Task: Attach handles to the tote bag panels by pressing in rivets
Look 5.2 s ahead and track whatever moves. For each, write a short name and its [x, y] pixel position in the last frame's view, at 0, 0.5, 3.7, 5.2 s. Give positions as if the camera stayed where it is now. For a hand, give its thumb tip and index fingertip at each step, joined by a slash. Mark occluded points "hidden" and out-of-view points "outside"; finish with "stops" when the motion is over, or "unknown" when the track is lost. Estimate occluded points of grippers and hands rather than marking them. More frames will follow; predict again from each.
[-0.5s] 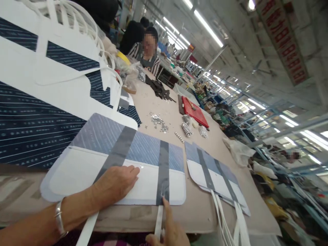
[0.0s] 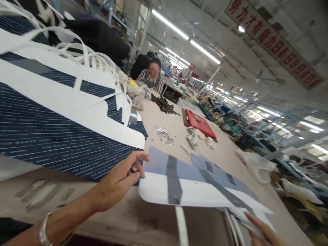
navy and white tote bag panel: [61, 123] [61, 123] [109, 212] [114, 211]
left hand: [138, 170]/[146, 159] [143, 179]/[153, 153] [141, 161]/[139, 159] [140, 188]/[140, 193]

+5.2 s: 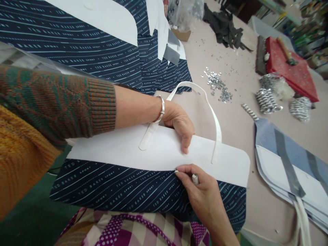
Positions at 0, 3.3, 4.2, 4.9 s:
white-handled pressing tool: [195, 179] hidden [215, 98] [201, 132]
navy and white tote bag panel: [156, 174] hidden [168, 134] [169, 140]
small metal washer: hidden hidden [199, 85] [184, 135]
right hand: [179, 172]/[176, 173] [196, 89]/[199, 88] [198, 87]/[199, 83] [190, 138]/[185, 132]

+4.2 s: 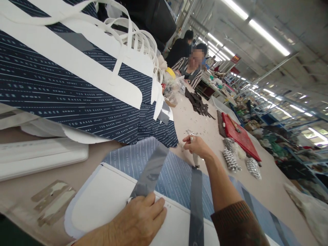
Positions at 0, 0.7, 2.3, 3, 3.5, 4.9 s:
white-handled pressing tool: [196, 159] [187, 199] [189, 209] [188, 208] [187, 209] [176, 205]
navy and white tote bag panel: [154, 198] [153, 208] hidden hidden [154, 198] [150, 196]
small metal washer: [183, 144] [170, 201] hidden hidden [170, 207] [170, 206]
left hand: [160, 220]/[166, 210] [158, 224]/[164, 217] unknown
right hand: [183, 146]/[183, 143] [176, 207]/[172, 198] [216, 192]/[213, 197] [213, 193]/[212, 197] [215, 193]/[212, 197] [207, 203]/[198, 207]

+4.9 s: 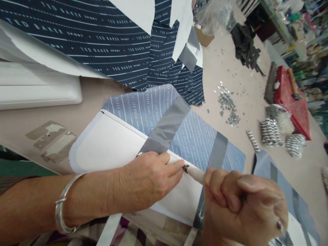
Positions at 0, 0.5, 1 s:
white-handled pressing tool: [197, 175] [184, 180] [195, 167]
right hand: [265, 190]/[239, 189] [204, 139]/[187, 147] [174, 142]/[165, 150]

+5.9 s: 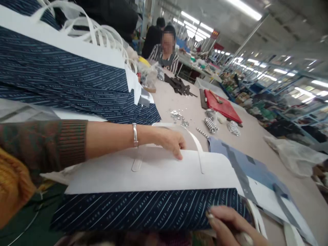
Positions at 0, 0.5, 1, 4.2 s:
white-handled pressing tool: hidden [184, 194] [181, 196] [175, 138]
navy and white tote bag panel: [151, 188] [150, 193] [148, 195] [146, 158]
left hand: [179, 158]/[180, 158] [165, 169]/[164, 163] [165, 172]/[168, 178] [164, 183]/[161, 184]

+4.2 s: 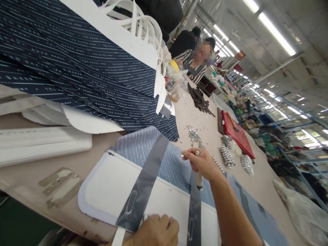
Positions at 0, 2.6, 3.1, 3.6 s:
white-handled pressing tool: [199, 176] [190, 191] [188, 190] [187, 191]
small metal washer: [182, 156] [178, 190] [174, 189] [173, 189]
left hand: [173, 235]/[169, 234] [167, 201]/[173, 197] [166, 201]/[170, 197] [165, 199]/[168, 196]
right hand: [184, 151]/[183, 159] [216, 176]/[214, 179] [211, 176]/[210, 180] [212, 178]/[211, 181]

